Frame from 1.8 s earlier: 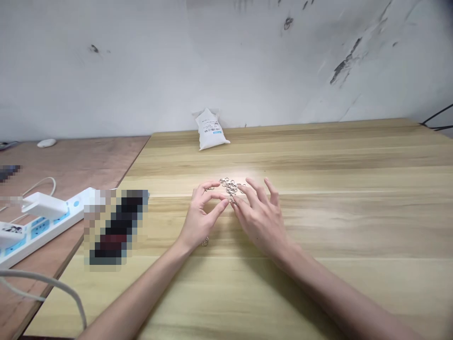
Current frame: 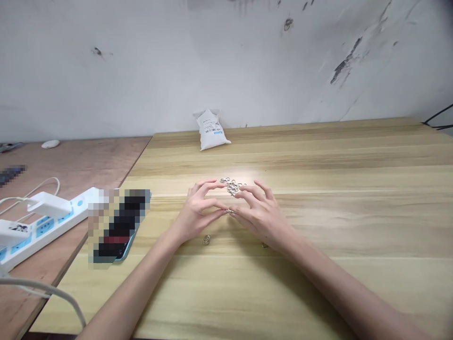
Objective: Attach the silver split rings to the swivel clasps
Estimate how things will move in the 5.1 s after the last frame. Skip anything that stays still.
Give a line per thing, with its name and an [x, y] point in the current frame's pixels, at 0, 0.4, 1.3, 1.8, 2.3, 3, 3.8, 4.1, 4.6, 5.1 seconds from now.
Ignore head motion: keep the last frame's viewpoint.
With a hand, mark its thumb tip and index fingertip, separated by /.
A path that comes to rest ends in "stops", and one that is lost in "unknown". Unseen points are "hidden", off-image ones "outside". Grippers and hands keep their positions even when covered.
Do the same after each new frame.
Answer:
silver swivel clasp: [231, 211] [232, 216] [247, 212] [254, 217] [237, 215] [232, 217] [241, 216] [241, 215] [231, 211] [231, 210]
silver split ring: [228, 211] [227, 215] [217, 225] [222, 226] [224, 220] [225, 217] [224, 210] [224, 211] [227, 212] [229, 210]
silver split ring: [207, 240] [207, 240] [218, 232] [224, 229] [226, 221] [227, 218] [235, 226] stops
left hand: [225, 209]/[227, 211] [224, 212]/[226, 213] [217, 226]/[216, 229] [221, 226]/[222, 229] [224, 224]/[224, 225] [224, 219]/[228, 220] [221, 213]/[222, 217] [221, 213]/[222, 217] [224, 212]/[223, 215] [225, 212]/[224, 215]
right hand: [233, 210]/[231, 209] [236, 212]/[232, 212] [252, 213]/[252, 216] [256, 219]/[253, 222] [241, 217]/[239, 217] [234, 217]/[234, 222] [246, 214]/[243, 215] [250, 211]/[252, 222] [234, 210]/[233, 211] [234, 208]/[232, 207]

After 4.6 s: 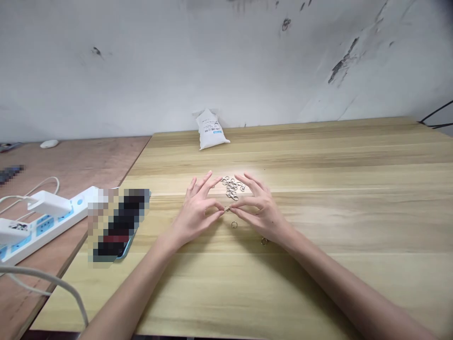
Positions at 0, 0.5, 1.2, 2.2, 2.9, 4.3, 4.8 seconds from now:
silver swivel clasp: [231, 209] [230, 208] [229, 209] [243, 198] stops
silver split ring: [226, 210] [228, 208] [227, 206] [238, 199] [241, 199] hidden hidden
silver split ring: [234, 225] [234, 225] [234, 225] [234, 225] [238, 222] [228, 205] [229, 205]
silver swivel clasp: [265, 241] [265, 241] [265, 241] [265, 241] [266, 237] [234, 204] [234, 205]
left hand: [223, 210]/[222, 213] [225, 210]/[224, 213] [225, 208]/[224, 205] [230, 222]/[231, 216] [237, 222]/[238, 226] [224, 205]/[224, 208] [224, 204]/[225, 208]
right hand: [234, 208]/[232, 209] [233, 207]/[231, 205] [232, 209]/[228, 213] [247, 200]/[245, 202] [276, 242]/[278, 246] [239, 204]/[236, 206] [237, 205]/[235, 207]

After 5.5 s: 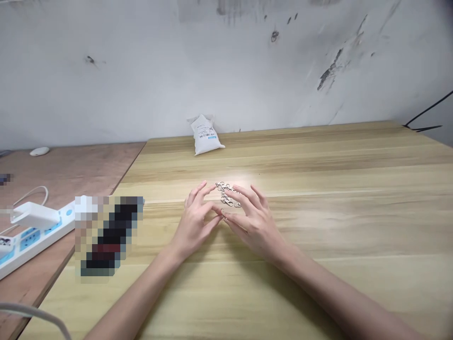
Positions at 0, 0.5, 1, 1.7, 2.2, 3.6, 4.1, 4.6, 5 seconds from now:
left hand: [220, 213]/[220, 215] [220, 220]/[220, 222] [218, 216]/[219, 218] [222, 220]/[223, 221] [222, 221]/[223, 223] [224, 216]/[225, 222] [223, 217]/[223, 224] stops
right hand: [227, 216]/[224, 218] [231, 217]/[228, 223] [228, 222]/[222, 217] [232, 219]/[232, 223] [233, 219]/[233, 225] [230, 218]/[228, 222] stops

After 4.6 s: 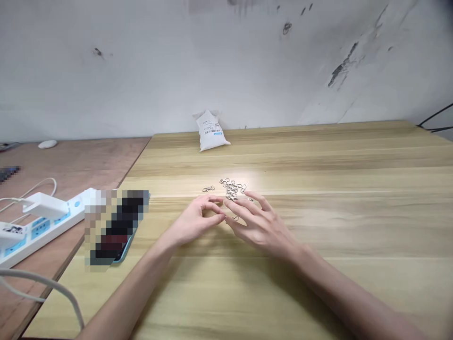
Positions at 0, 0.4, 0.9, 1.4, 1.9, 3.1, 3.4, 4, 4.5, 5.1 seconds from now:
silver swivel clasp: hidden hidden hidden hidden [242, 202] [233, 223] [225, 218] [237, 210] [236, 220] [243, 226]
silver split ring: hidden hidden hidden hidden hidden [230, 222] [225, 211] [232, 211] [218, 220] [219, 225]
silver split ring: [225, 216] [225, 217] [228, 210] [220, 206] [218, 221] [219, 226] stops
silver swivel clasp: [234, 218] [229, 218] [231, 211] [227, 224] [237, 236] stops
left hand: [228, 216]/[227, 221] [226, 218]/[225, 222] [223, 210]/[225, 215] [215, 208]/[216, 213] [216, 222]/[218, 226] [229, 219]/[231, 224] [221, 207]/[222, 211] [225, 211]/[227, 216] [215, 216]/[215, 220] [215, 211]/[219, 213]
right hand: [234, 221]/[227, 220] [233, 218]/[230, 219] [234, 212]/[236, 216] [230, 222]/[233, 229] [246, 203]/[243, 204] [236, 227]/[231, 230] [231, 222]/[236, 226] [239, 209]/[240, 212] [232, 230]/[235, 235] [238, 201]/[239, 207]

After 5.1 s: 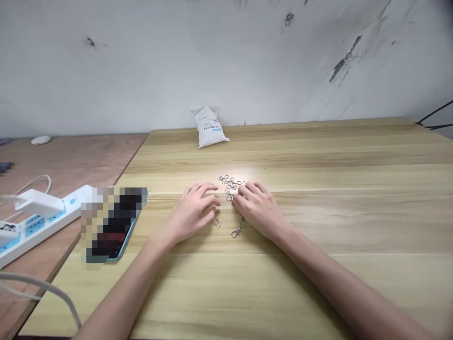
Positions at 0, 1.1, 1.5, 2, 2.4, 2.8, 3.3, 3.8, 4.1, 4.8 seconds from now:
silver swivel clasp: [232, 197] [230, 203] [229, 206] [231, 209] [232, 207] [233, 203] [233, 208] [230, 210] [231, 209] [233, 212]
silver split ring: hidden [227, 203] [226, 206] [227, 209] [227, 208] [228, 204] [229, 209] stops
left hand: [213, 208]/[218, 210] [222, 210]/[230, 204] [223, 206]/[227, 207] [222, 210]/[224, 212] [224, 209]/[223, 214] [223, 206]/[226, 206] [226, 207]/[228, 211] [225, 207]/[225, 211] [226, 208]/[226, 213] [225, 213]/[227, 216]
right hand: [237, 198]/[238, 204] [234, 203]/[233, 207] [232, 206]/[231, 209] [232, 210]/[228, 210] [234, 208]/[227, 207] [235, 202]/[232, 201] [233, 204]/[232, 204] [231, 211]/[228, 212] [232, 209]/[229, 215] [234, 213]/[229, 218]

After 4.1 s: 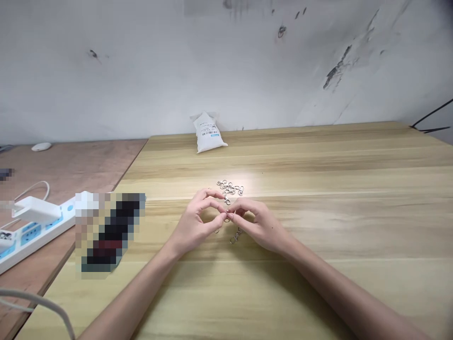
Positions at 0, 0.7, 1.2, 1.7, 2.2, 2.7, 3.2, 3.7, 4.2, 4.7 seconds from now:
silver swivel clasp: [229, 214] [232, 218] [231, 216] [229, 214] [228, 215] [228, 217] [228, 214] [230, 210] [231, 222] [233, 227]
silver split ring: [226, 218] [228, 217] [227, 212] [226, 213] [226, 214] [225, 216] [225, 213] [222, 210] [214, 213] [215, 221]
left hand: [225, 213]/[224, 218] [223, 218]/[226, 222] [225, 211]/[223, 218] [225, 213]/[225, 220] [225, 215]/[225, 221] [225, 216]/[226, 221] [222, 214]/[223, 220] [218, 210]/[222, 212] [210, 211]/[212, 215] [213, 212]/[219, 209]
right hand: [230, 214]/[227, 220] [232, 218]/[228, 223] [234, 214]/[231, 222] [236, 219]/[230, 223] [235, 220]/[231, 222] [235, 220]/[231, 221] [233, 216]/[232, 219] [233, 211]/[239, 222] [233, 223]/[239, 230] [229, 205]/[226, 201]

